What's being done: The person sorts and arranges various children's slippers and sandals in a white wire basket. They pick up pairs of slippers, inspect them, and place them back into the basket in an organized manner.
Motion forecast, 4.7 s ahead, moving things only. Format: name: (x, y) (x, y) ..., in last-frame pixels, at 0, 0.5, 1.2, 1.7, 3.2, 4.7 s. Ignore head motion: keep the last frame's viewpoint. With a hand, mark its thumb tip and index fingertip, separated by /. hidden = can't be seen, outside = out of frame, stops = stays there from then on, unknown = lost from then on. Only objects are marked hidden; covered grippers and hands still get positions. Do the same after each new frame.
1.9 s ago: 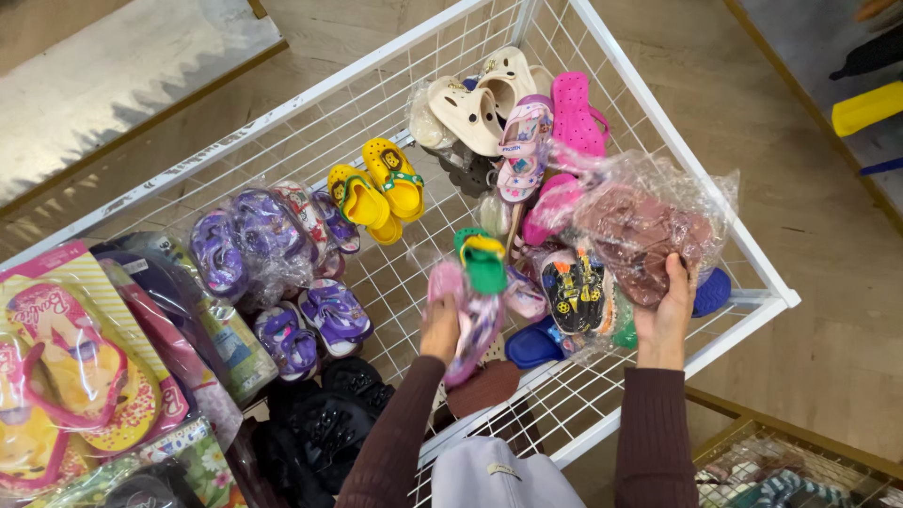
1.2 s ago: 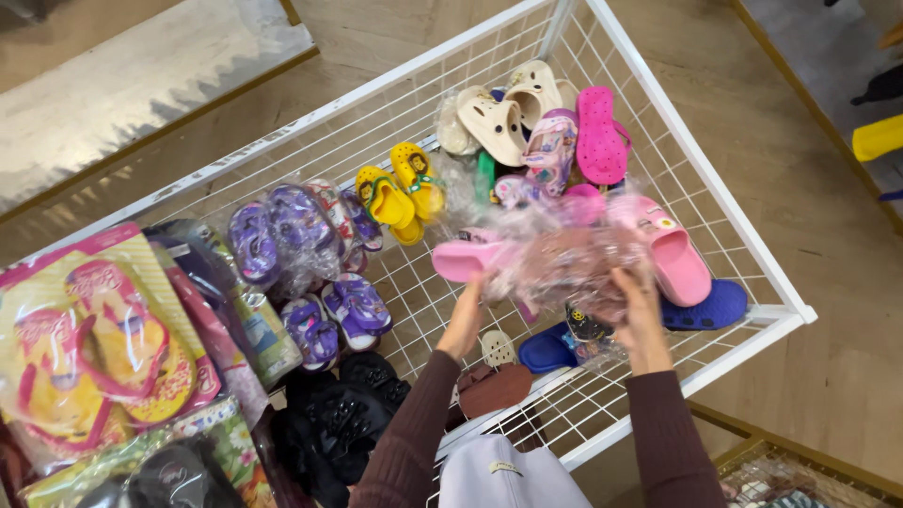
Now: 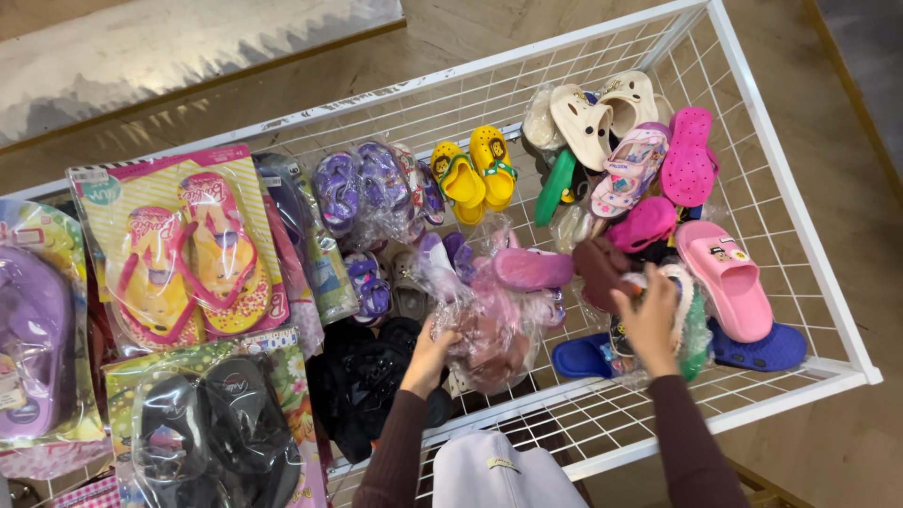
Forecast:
brown sandals in clear plastic bag: (487, 336) (499, 360) (504, 387) (493, 391) (501, 360) (496, 338)
loose brown sandal: (602, 275) (578, 286) stops
left hand: (457, 334)/(450, 308) (450, 338)/(461, 335) (498, 377)/(476, 358) (491, 386)/(469, 367) (489, 357)/(493, 337) (489, 332)/(490, 334)
right hand: (615, 292)/(653, 264) (533, 333)/(528, 322) (516, 355)/(514, 344) (505, 353)/(525, 344) (493, 377)/(508, 328) (516, 312)/(519, 312)

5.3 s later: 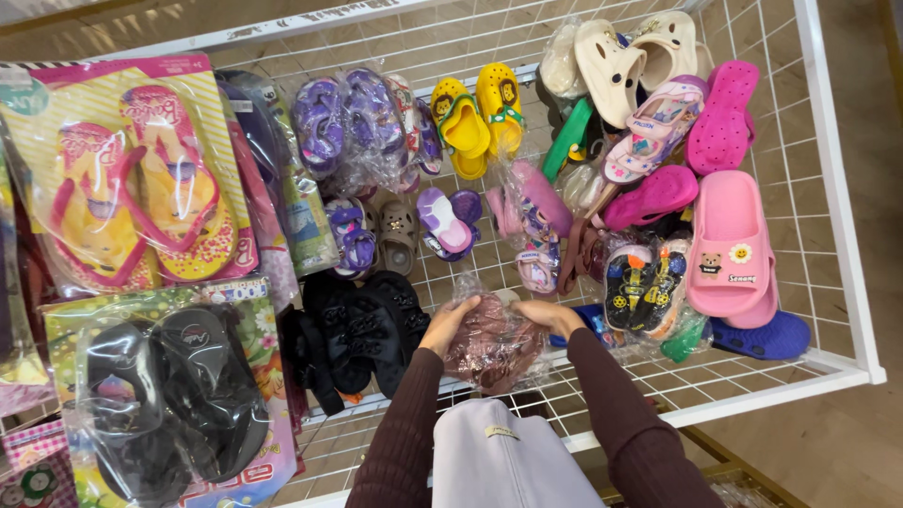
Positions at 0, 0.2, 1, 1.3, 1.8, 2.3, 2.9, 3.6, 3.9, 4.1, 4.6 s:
brown sandals in clear plastic bag: (491, 339) (485, 337) (477, 329) stops
purple and white sandal: (443, 220) (443, 220) (443, 220) (436, 216) (435, 227) (449, 256) (390, 241) (396, 269) stops
purple and white sandal: (464, 212) (464, 212) (464, 212) (464, 212) (464, 212) (464, 212) (464, 212) (446, 224) (420, 220) (421, 223) (427, 218)
left hand: (474, 298)/(473, 291) (460, 293)/(448, 292) (451, 334)/(451, 300) (449, 283)/(427, 263) (401, 273)/(391, 259) (382, 263)/(386, 250) (392, 265)/(371, 251) (394, 280)/(386, 277) (386, 280)/(377, 273) (383, 281)/(375, 272) (374, 282)/(377, 270)
right hand: (509, 301)/(505, 316) (512, 305)/(509, 316) (493, 314)/(495, 278) (453, 237)/(467, 233) (449, 241)/(458, 237) (452, 286)/(462, 270) (397, 292)/(397, 273) (437, 243)/(456, 234) (430, 232)/(436, 230) (439, 235)/(441, 218) (429, 240)/(429, 240)

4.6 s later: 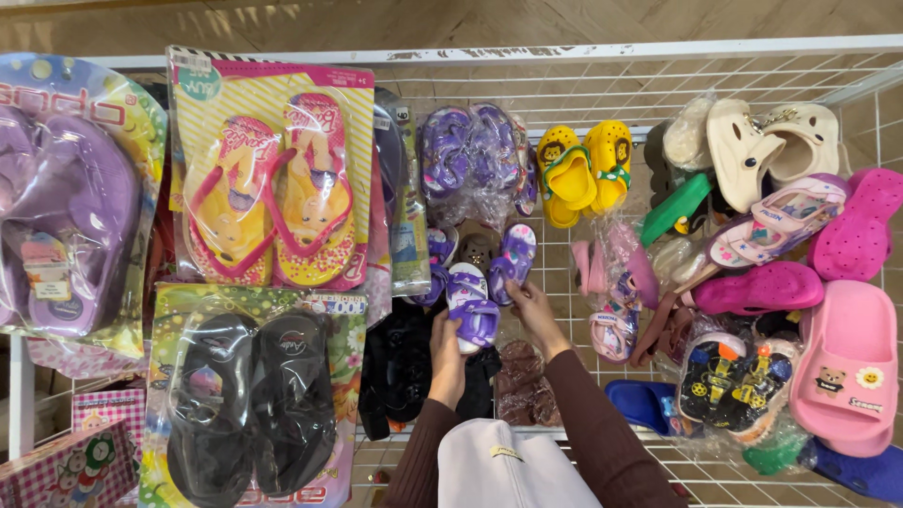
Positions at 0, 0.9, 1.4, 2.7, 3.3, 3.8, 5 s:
pink slide with bear and daisy: (847, 363) (847, 363) (847, 363) (847, 363) (885, 358) (802, 341) (719, 328)
pink slide with bear and daisy: (861, 442) (861, 442) (861, 442) (861, 442) (893, 400) (818, 400) (657, 234)
purple and white sandal: (471, 306) (465, 263) (460, 249) stops
purple and white sandal: (512, 262) (473, 279) hidden hidden hidden hidden hidden
pink baby shoes in plastic bag: (590, 265) (590, 265) (590, 265) (597, 286) outside outside (829, 393)
left hand: (455, 319)/(457, 306) (466, 290)/(451, 273) (465, 304)/(455, 268) (631, 294)/(619, 275) outside (884, 370)/(902, 348) (678, 282)/(639, 258)
right hand: (509, 284)/(504, 283) (487, 279)/(493, 261) (458, 270)/(475, 258) (707, 325)/(758, 313) outside outside (759, 386)/(835, 385)

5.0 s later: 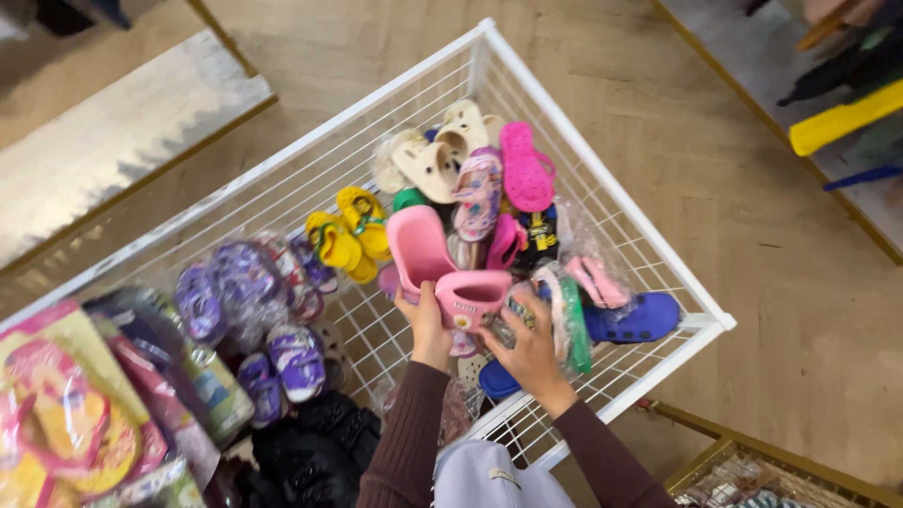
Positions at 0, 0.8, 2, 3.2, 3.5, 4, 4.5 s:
pink patterned sandal with purple sole: (391, 281) (391, 281) (391, 281) (391, 281) (406, 280) (415, 270) (398, 304)
pink slide with bear and daisy: (473, 296) (433, 313) (373, 314) (350, 340) (342, 348) stops
pink slide with bear and daisy: (419, 250) (352, 344) (401, 349) (381, 320) (381, 320) (381, 318) hidden
left hand: (429, 282)/(405, 280) (357, 349)/(375, 347) (420, 357)/(419, 363) (399, 366)/(414, 334) (408, 349)/(413, 322) (406, 339)/(411, 317) (384, 306)/(374, 312)
right hand: (481, 331)/(502, 303) (443, 329)/(456, 282) (378, 332)/(380, 322) (417, 321)/(407, 274) (410, 307)/(407, 273) (432, 296)/(412, 269) (427, 295)/(417, 311)

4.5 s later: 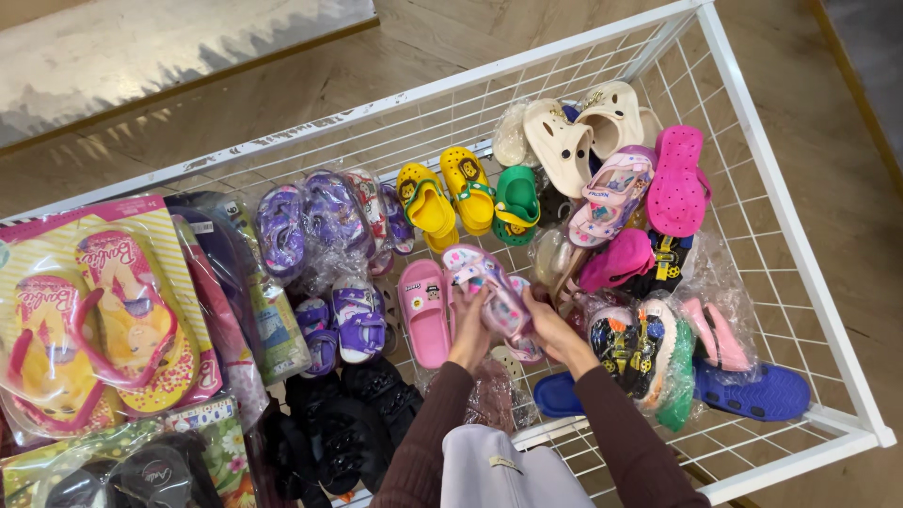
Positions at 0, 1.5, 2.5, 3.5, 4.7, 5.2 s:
pink patterned sandal with purple sole: (487, 286) (418, 350) (282, 234) (439, 251) (501, 357) (637, 272)
light pink patterned sandal: (523, 339) (444, 320) (318, 221) (503, 246) (569, 427) (694, 329)
left hand: (485, 289)/(461, 288) (397, 343)/(402, 337) (226, 240)/(244, 231) (402, 260)/(405, 230) (513, 313)/(506, 302) (656, 232)/(660, 235)
right hand: (525, 289)/(506, 301) (460, 329)/(469, 314) (348, 225)/(353, 214) (504, 287)/(515, 256) (581, 431)/(606, 369) (711, 356)/(702, 342)

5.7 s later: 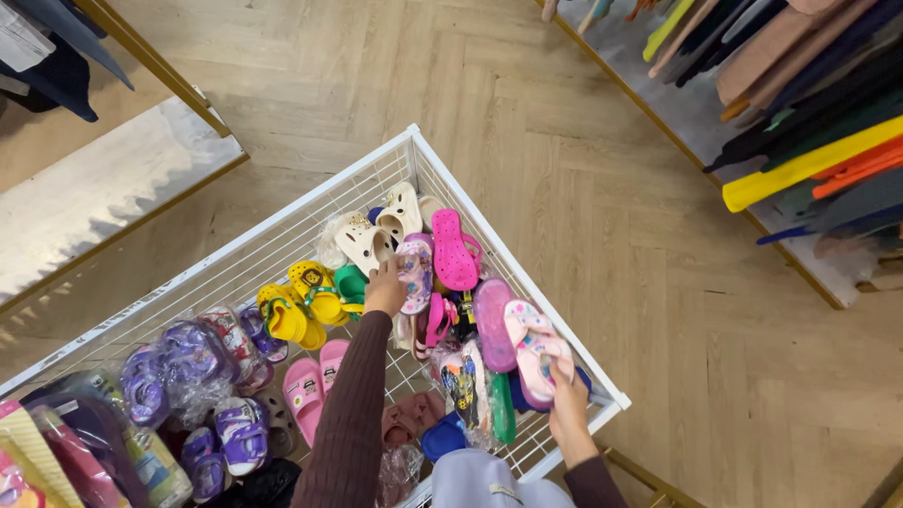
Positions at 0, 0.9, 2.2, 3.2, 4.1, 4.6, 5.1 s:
light pink patterned sandal: (538, 350) (472, 340) (180, 450) (115, 409) (123, 405) (121, 407) (121, 399)
pink patterned sandal with purple sole: (413, 272) (403, 305) (173, 459) (92, 431) stops
left hand: (402, 286)/(399, 259) (416, 343)/(420, 332) (185, 483)/(191, 465) (97, 470)/(82, 466) outside/(19, 496) outside/(16, 497) (165, 468)/(127, 452)
right hand: (554, 365)/(552, 355) (469, 367)/(470, 347) (219, 459)/(219, 443) (145, 416)/(169, 377) (165, 407)/(164, 357) (170, 410)/(149, 372) (255, 407)/(252, 390)

